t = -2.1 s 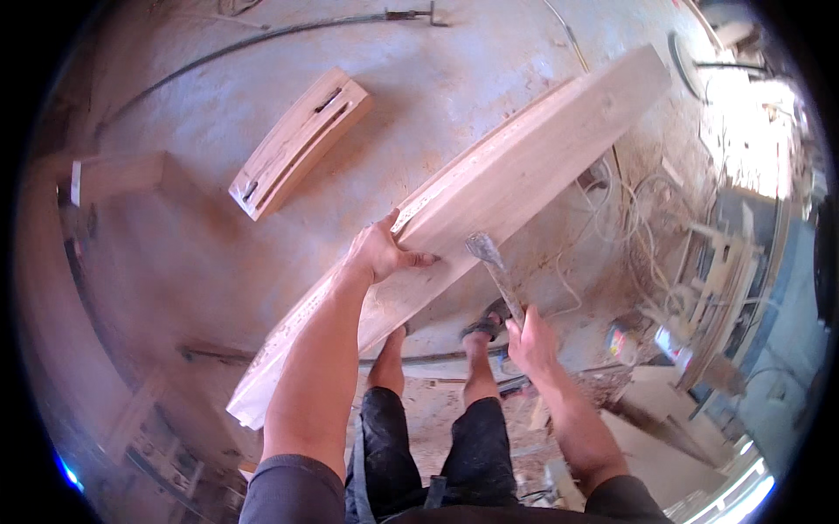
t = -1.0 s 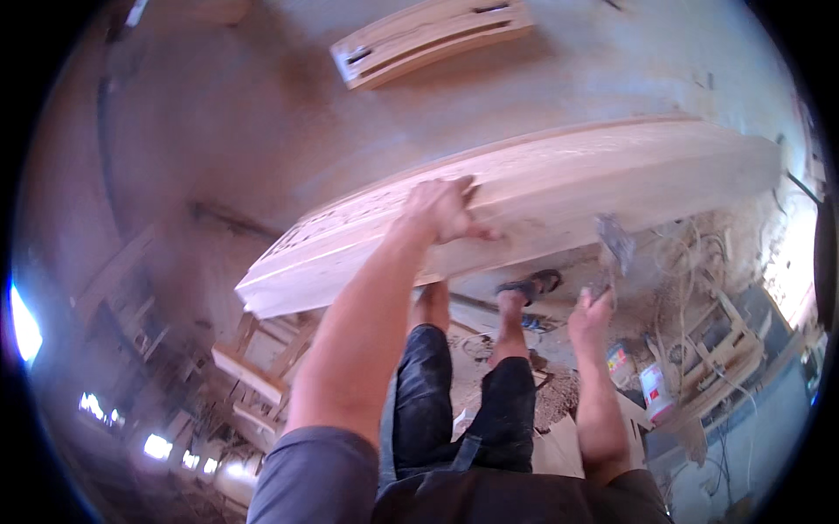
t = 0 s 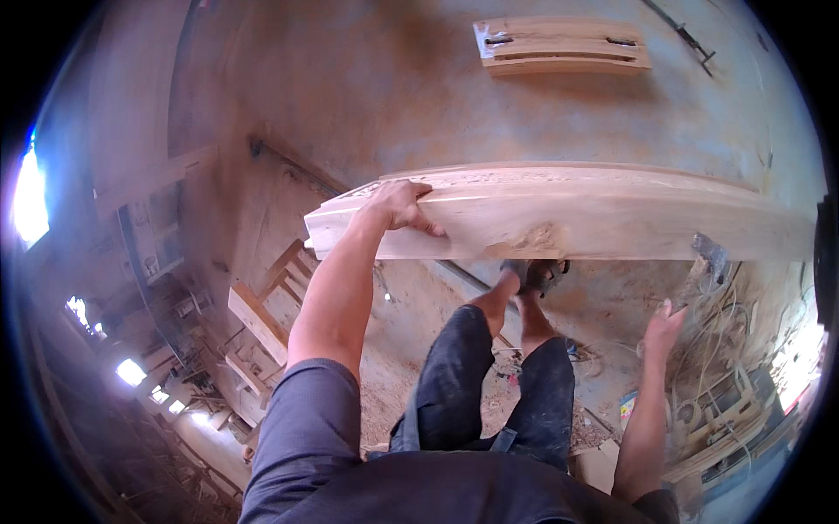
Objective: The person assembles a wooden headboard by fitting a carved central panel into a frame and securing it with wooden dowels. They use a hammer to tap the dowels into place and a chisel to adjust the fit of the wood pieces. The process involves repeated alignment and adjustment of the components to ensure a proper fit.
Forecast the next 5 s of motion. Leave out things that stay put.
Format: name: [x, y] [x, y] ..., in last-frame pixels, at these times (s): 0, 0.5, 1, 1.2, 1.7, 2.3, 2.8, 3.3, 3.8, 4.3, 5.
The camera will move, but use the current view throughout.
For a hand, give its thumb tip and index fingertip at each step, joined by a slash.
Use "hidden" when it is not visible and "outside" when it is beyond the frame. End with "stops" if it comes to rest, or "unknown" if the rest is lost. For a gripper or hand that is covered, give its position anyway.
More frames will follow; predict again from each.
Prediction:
small metal hatchet with wooden handle: [700, 271] [636, 271] [602, 270] [590, 267] [576, 262] [503, 272] [480, 242] [522, 230] [720, 293] [665, 315] hidden
long curved wooden headboard with carved panel: [590, 220] [540, 220] [407, 220] [364, 222] [342, 225] [356, 224] [368, 221] [526, 214] [639, 218] [654, 217] [698, 232]
left hand: [439, 237]/[427, 191] [447, 236]/[439, 191] [330, 245]/[338, 192] [338, 245]/[334, 193] [337, 250]/[328, 195] [336, 244]/[331, 198] [335, 241]/[335, 201] [342, 225]/[320, 196] [556, 187]/[542, 176] [551, 185]/[541, 174] [567, 171]/[543, 174]
right hand: [670, 301]/[684, 296] [599, 296]/[598, 303] [595, 281]/[594, 288] [604, 282]/[598, 290] [600, 281]/[589, 290] [521, 296]/[526, 297] [484, 289]/[498, 286] [483, 280]/[498, 283] [669, 320]/[678, 320] [659, 307]/[665, 306] [633, 345]/[630, 347]

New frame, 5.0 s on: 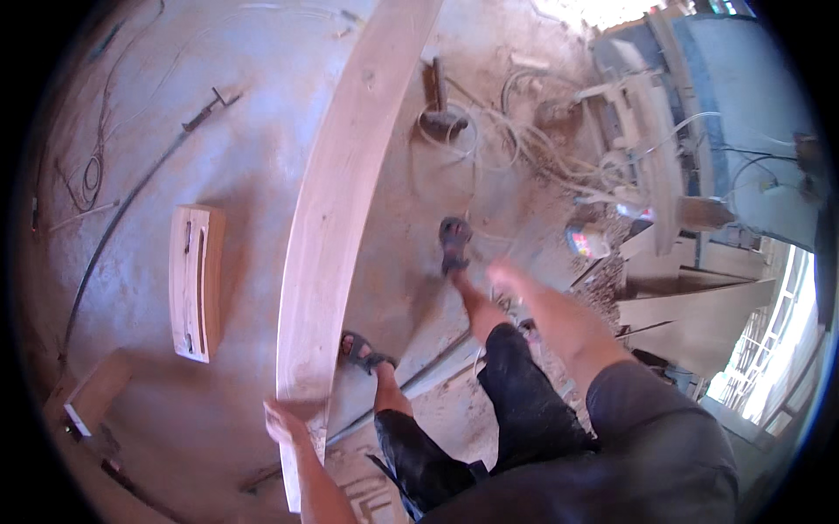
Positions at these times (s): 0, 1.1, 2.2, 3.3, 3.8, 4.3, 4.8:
large mallet with wrapped head: [442, 119] [400, 136] [463, 288] [401, 332] [372, 348] [393, 375] [324, 358]
long curved wooden headboard with carved panel: [334, 210] [231, 215] [287, 303] [264, 342] [262, 346] [266, 347] [269, 332]
left hand: [256, 415]/[264, 415] [206, 345]/[212, 350] [245, 368]/[250, 370] [246, 369]/[251, 367] [240, 367]/[244, 364] [241, 366]/[245, 363] [247, 367]/[248, 363]
right hand: [458, 282]/[462, 282] [410, 135]/[409, 135] [450, 325]/[433, 294] [403, 308]/[372, 322] [372, 360]/[359, 339] [359, 340]/[351, 348] [333, 339]/[332, 355]

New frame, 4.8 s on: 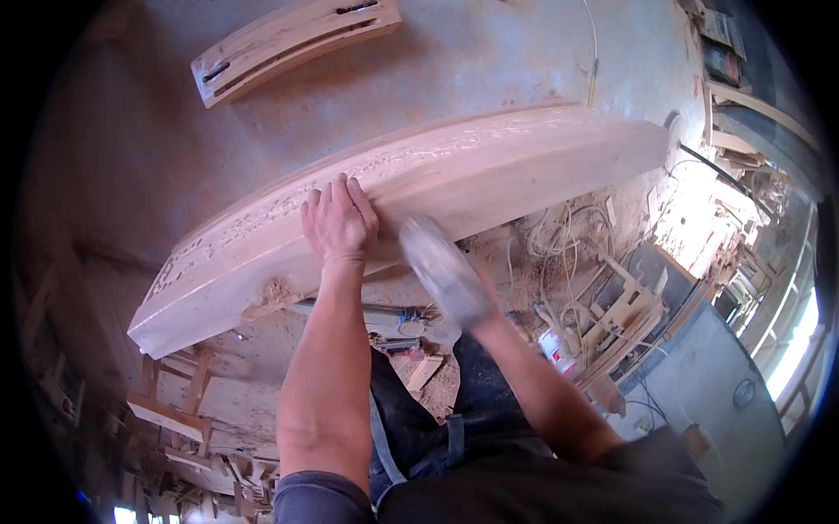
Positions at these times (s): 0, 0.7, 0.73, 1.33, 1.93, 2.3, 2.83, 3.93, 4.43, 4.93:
large mallet with wrapped head: [444, 272] [447, 273] [440, 274] [469, 242] [432, 230] [448, 304] [539, 286] [632, 154] stops
long curved wooden headboard with carved panel: [413, 196] [463, 182] [459, 178] [369, 230] [361, 243] [453, 189] [513, 143] [611, 146] [614, 140] [605, 145]
left hand: [350, 189]/[344, 183] [344, 193]/[337, 189] [343, 194]/[336, 189] [368, 187]/[350, 176] [366, 304]/[349, 270] [377, 285]/[351, 247] [484, 212]/[455, 180] [609, 162]/[612, 113] [614, 167]/[614, 118] [604, 160]/[605, 111]
right hand: [463, 268]/[434, 271] [433, 293]/[435, 277] [430, 292]/[433, 277] [458, 273]/[458, 263] [430, 271]/[432, 253] [440, 330]/[440, 325] [526, 299]/[518, 297] [625, 192]/[621, 195] [619, 200]/[613, 194] [624, 229]/[617, 220]

